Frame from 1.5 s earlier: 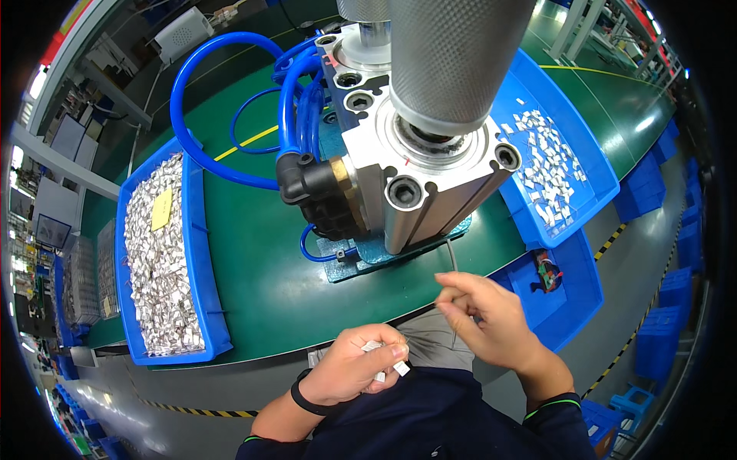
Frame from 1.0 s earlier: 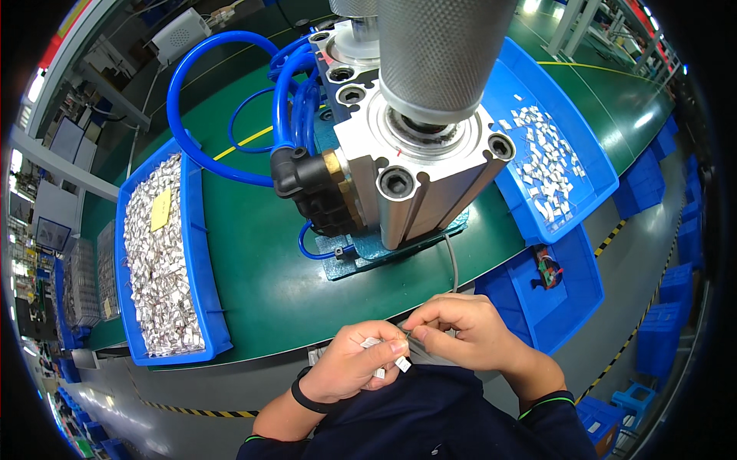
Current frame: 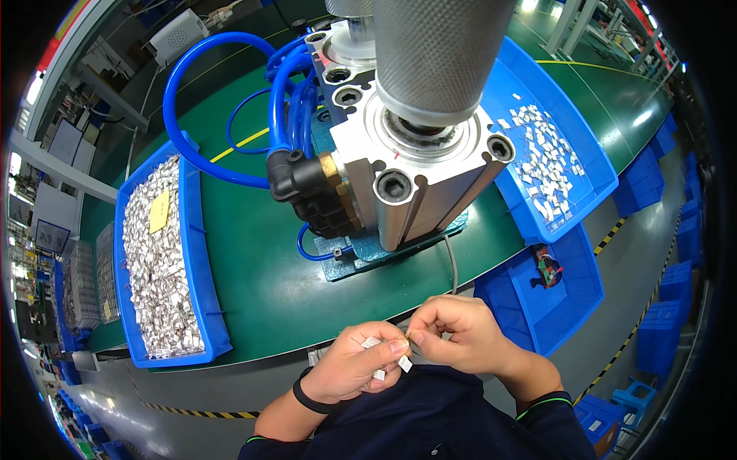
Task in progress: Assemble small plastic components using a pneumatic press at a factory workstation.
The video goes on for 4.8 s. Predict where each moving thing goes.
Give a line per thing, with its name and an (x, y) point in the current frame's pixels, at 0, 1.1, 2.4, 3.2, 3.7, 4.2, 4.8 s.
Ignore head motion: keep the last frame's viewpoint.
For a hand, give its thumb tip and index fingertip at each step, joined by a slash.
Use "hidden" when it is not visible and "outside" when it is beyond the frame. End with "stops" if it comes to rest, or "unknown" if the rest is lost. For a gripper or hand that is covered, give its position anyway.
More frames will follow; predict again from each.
bunch of small white components with wire leads: (381, 355) (399, 351) (390, 309) (387, 291) (388, 291) (390, 292) (386, 300)
small white component with wire leads: hidden hidden (423, 301) (415, 262) hidden hidden (415, 267)
left hand: (399, 342)/(402, 356) (423, 336)/(423, 336) (413, 291)/(415, 289) (409, 272)/(409, 269) (407, 269)/(409, 266) (407, 271)/(409, 266) (397, 285)/(404, 270)
right hand: (416, 337)/(416, 334) (424, 331)/(410, 315) (433, 296)/(427, 301) (425, 261)/(421, 268) (421, 257)/(417, 264) (422, 256)/(417, 263) (422, 268)/(422, 275)

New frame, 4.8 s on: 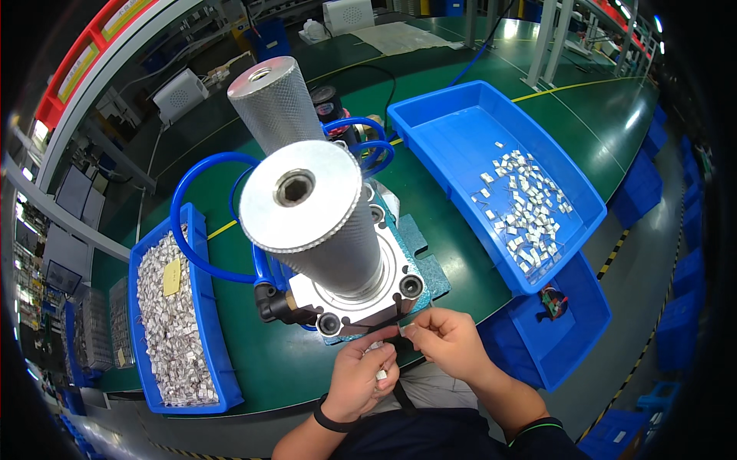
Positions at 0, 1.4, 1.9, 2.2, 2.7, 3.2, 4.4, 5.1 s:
small white component with wire leads: (403, 330) (415, 343) (407, 349) (406, 353) (415, 334) (404, 322) (403, 324) hidden
left hand: (388, 346)/(394, 332) (382, 344)/(398, 335) (394, 346)/(400, 345) (399, 346)/(401, 345) (391, 336)/(398, 331) (393, 340)/(398, 324) (393, 344)/(397, 324) (408, 369)/(404, 329)
right hand: (409, 331)/(410, 336) (423, 347)/(422, 339) (415, 349)/(411, 348) (415, 353)/(413, 357) (414, 334)/(415, 339) (408, 320)/(410, 328) (407, 322)/(408, 330) (446, 340)/(437, 329)

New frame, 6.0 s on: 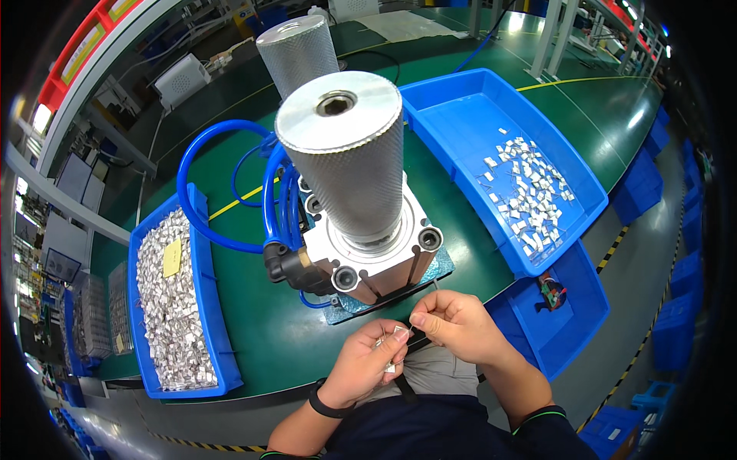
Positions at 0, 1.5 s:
bunch of small white components with wire leads: (386, 355) (385, 339)
small white component with wire leads: (402, 331) (401, 305)
left hand: (401, 334)/(408, 332) (395, 313)/(402, 316)
right hand: (415, 318)/(412, 319) (408, 302)/(410, 307)

